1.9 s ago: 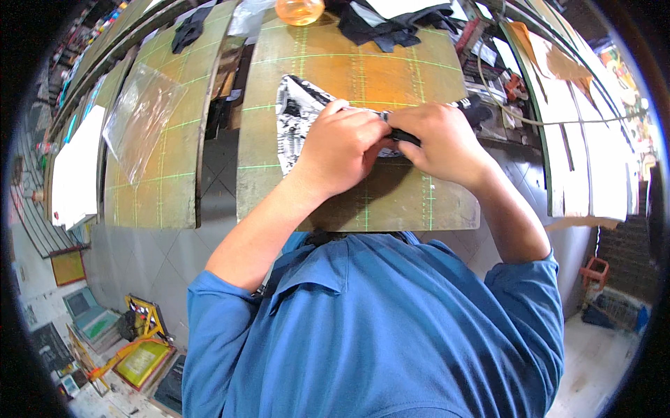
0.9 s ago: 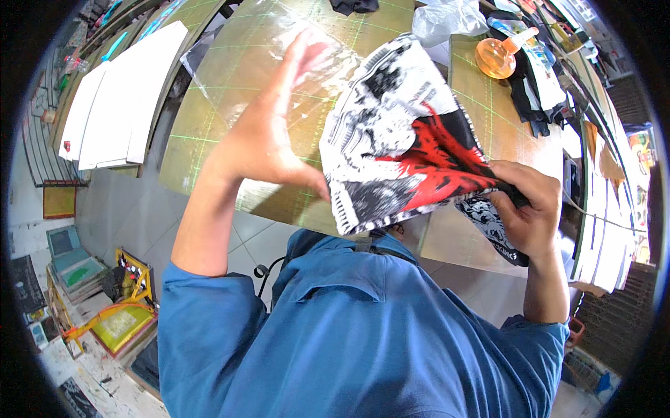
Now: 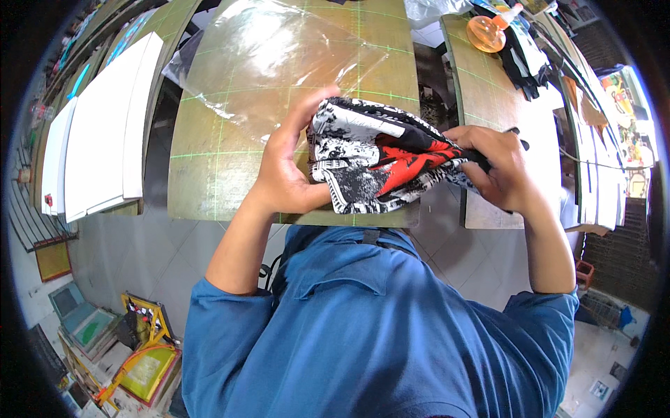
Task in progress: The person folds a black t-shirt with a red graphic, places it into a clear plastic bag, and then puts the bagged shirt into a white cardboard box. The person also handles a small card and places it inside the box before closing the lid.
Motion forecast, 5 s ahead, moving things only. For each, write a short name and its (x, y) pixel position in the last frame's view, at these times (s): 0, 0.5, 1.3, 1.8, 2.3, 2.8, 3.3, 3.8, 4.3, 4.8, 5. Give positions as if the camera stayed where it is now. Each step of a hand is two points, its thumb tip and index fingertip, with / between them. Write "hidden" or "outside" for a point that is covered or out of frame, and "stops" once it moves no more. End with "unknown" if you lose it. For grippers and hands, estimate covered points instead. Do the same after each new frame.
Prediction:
black t-shirt with red and white graphic: (408, 159) (432, 148) (439, 136) (432, 118) (414, 109) (431, 73) (424, 112) (431, 126) (461, 118) (446, 142) (440, 135)
clear plastic bag: (274, 65) (274, 65) (274, 65) (262, 61) (269, 47) (257, 56) (268, 44) (285, 40) (274, 55) (283, 43) (277, 53)
left hand: (343, 173)/(332, 107) (342, 142)/(370, 130) (308, 108)/(315, 77) (307, 106)/(302, 102) (295, 72)/(294, 69) (322, 82)/(321, 79) (294, 67)/(294, 68) (327, 67)/(326, 63) (331, 73)/(330, 72) stops
right hand: (465, 165)/(455, 141) (455, 162)/(447, 112) (475, 146)/(455, 118) (459, 130)/(445, 101) (438, 113)/(420, 88) (470, 106)/(452, 59) (457, 129)/(436, 91) (455, 129)/(443, 106) (482, 109)/(467, 102) (451, 127)/(439, 126) (451, 127)/(443, 118)

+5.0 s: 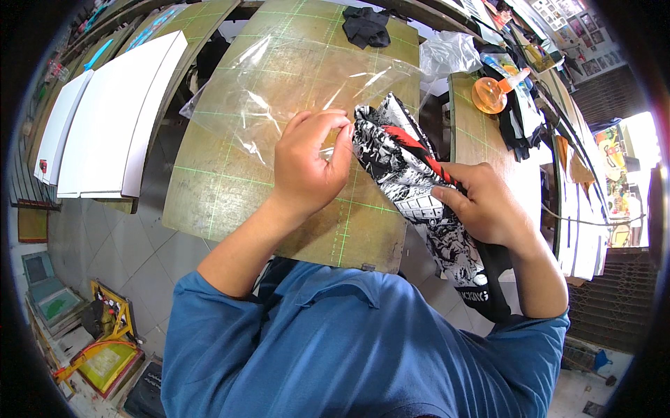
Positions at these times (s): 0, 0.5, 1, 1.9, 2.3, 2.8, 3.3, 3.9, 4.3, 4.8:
black t-shirt with red and white graphic: (429, 196) (429, 175) (427, 168) (400, 128) (384, 164) (398, 188) (388, 200) (382, 170) (371, 165) (363, 155)
clear plastic bag: (298, 94) (299, 78) (293, 93) (296, 3) (295, 48) (320, 101) (319, 99) (332, 79) (341, 88) (344, 103)
left hand: (349, 129)/(347, 124) (380, 150)/(382, 140) (370, 137)/(375, 130) (220, 99)/(204, 59) (253, 84)/(338, 78) (286, 149)/(332, 161) (369, 156)/(377, 136) (396, 190)/(385, 132) (278, 98)/(347, 104) (285, 128)/(303, 128)
right hand: (441, 192)/(435, 181) (446, 171)/(440, 158) (450, 175)/(431, 141) (426, 141)/(420, 107) (404, 165)/(401, 147) (411, 178)/(411, 173) (399, 189)/(396, 176) (398, 163)/(398, 147) (387, 155)/(387, 139) (371, 136)/(379, 130)

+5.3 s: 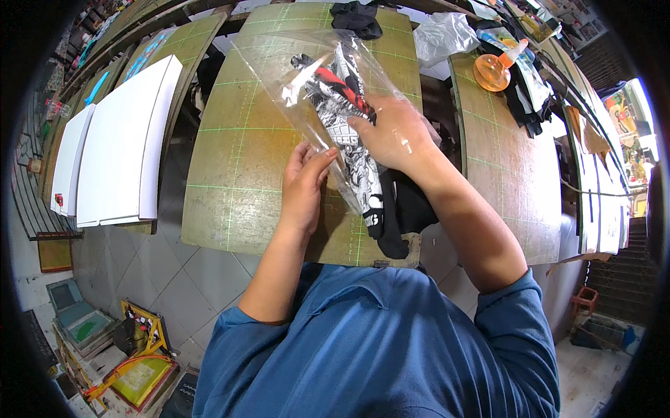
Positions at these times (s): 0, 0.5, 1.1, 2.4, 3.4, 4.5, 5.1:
black t-shirt with red and white graphic: (356, 146) (355, 135) (339, 122) (345, 95) (353, 103) (359, 139) (364, 143)
clear plastic bag: (335, 99) (335, 99) (320, 92) (331, 88) (348, 96) (358, 131) (363, 134)
left hand: (328, 149)/(316, 139) (325, 149)/(315, 140) (256, 128)/(300, 126) (463, 168)/(461, 99) (438, 167)/(444, 140) (354, 204)/(335, 164) (326, 203)/(313, 195)
right hand: (354, 124)/(368, 111) (361, 115)/(370, 92) (347, 104)/(349, 79) (367, 116)/(365, 97) (355, 97)/(377, 76) (443, 188)/(444, 165) (437, 150)/(433, 141)

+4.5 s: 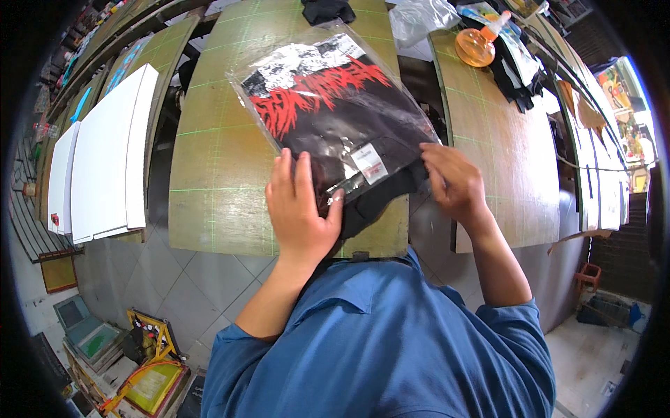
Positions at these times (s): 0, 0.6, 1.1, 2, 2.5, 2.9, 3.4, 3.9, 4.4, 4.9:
black t-shirt with red and white graphic: (333, 125) (343, 131) (339, 131) (417, 60) outside (299, 127) (297, 128) (287, 125) (294, 123) (300, 117)
clear plastic bag: (331, 117) (339, 120) (337, 120) (421, 74) outside (304, 136) (303, 139) (294, 135) (300, 133) (305, 125)
left hand: (334, 194)/(308, 154) (305, 196)/(291, 188) (269, 167)/(266, 168) unknown
right hand: (428, 169)/(427, 146) (421, 130)/(416, 122) (393, 135)/(400, 146) (557, 11)/(556, 22) unknown

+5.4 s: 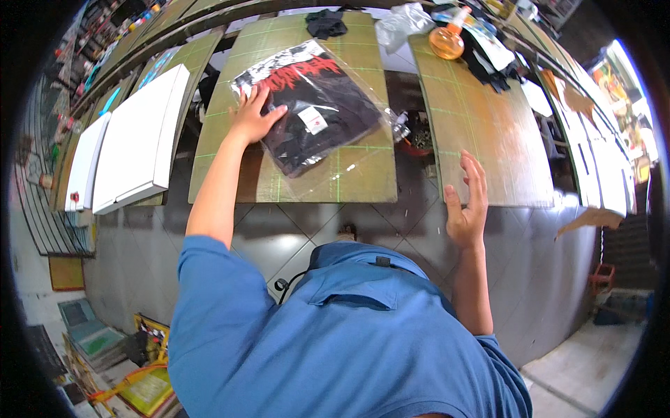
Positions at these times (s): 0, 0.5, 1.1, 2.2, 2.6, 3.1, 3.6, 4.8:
black t-shirt with red and white graphic: (309, 104) (309, 107) (321, 110) (322, 112) (322, 109) (317, 115) (320, 113) (312, 113)
clear plastic bag: (314, 113) (315, 115) (330, 116) (330, 117) (330, 115) (324, 120) (326, 119) (315, 115)
left hand: (286, 112)/(265, 88) (311, 143)/(288, 115) (343, 150)/(309, 123) (344, 210)/(347, 191) (332, 205)/(337, 186) (344, 204)/(346, 196) (342, 201)/(345, 190) (316, 190)/(317, 199)
right hand: (444, 185)/(461, 156) (466, 189)/(476, 166) (441, 172)/(446, 143) (488, 172)/(482, 166) (434, 102)/(426, 93) (409, 106)/(406, 102) (409, 104)/(405, 103) (385, 99)/(388, 105)

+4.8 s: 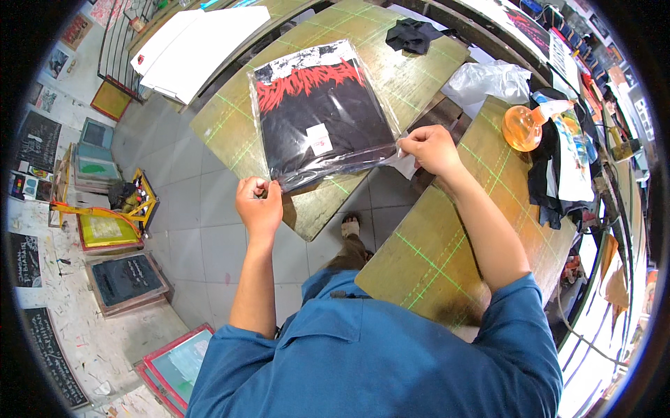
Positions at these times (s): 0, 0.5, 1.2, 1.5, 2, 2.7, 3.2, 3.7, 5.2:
black t-shirt with red and white graphic: (319, 113) (317, 112) (316, 111) (321, 113) (333, 69) (366, 39) stops
clear plastic bag: (321, 117) (319, 115) (318, 114) (322, 116) (333, 71) (369, 41) stops
left hand: (273, 182)/(267, 189) (273, 184)/(269, 176) (266, 174)/(263, 167) (268, 122)/(264, 130) (284, 46)/(287, 42) (306, 56)/(312, 63) (182, 181)/(191, 178) (136, 173)/(143, 171) (165, 63)/(167, 55)
right hand: (402, 144)/(404, 151) (413, 126)/(417, 119) (354, 153)/(359, 118) (384, 129)/(398, 133) (402, 67)/(406, 73) (372, 200)/(393, 179) (303, 255)/(303, 254) (193, 151)/(199, 145) (195, 82)/(208, 73)

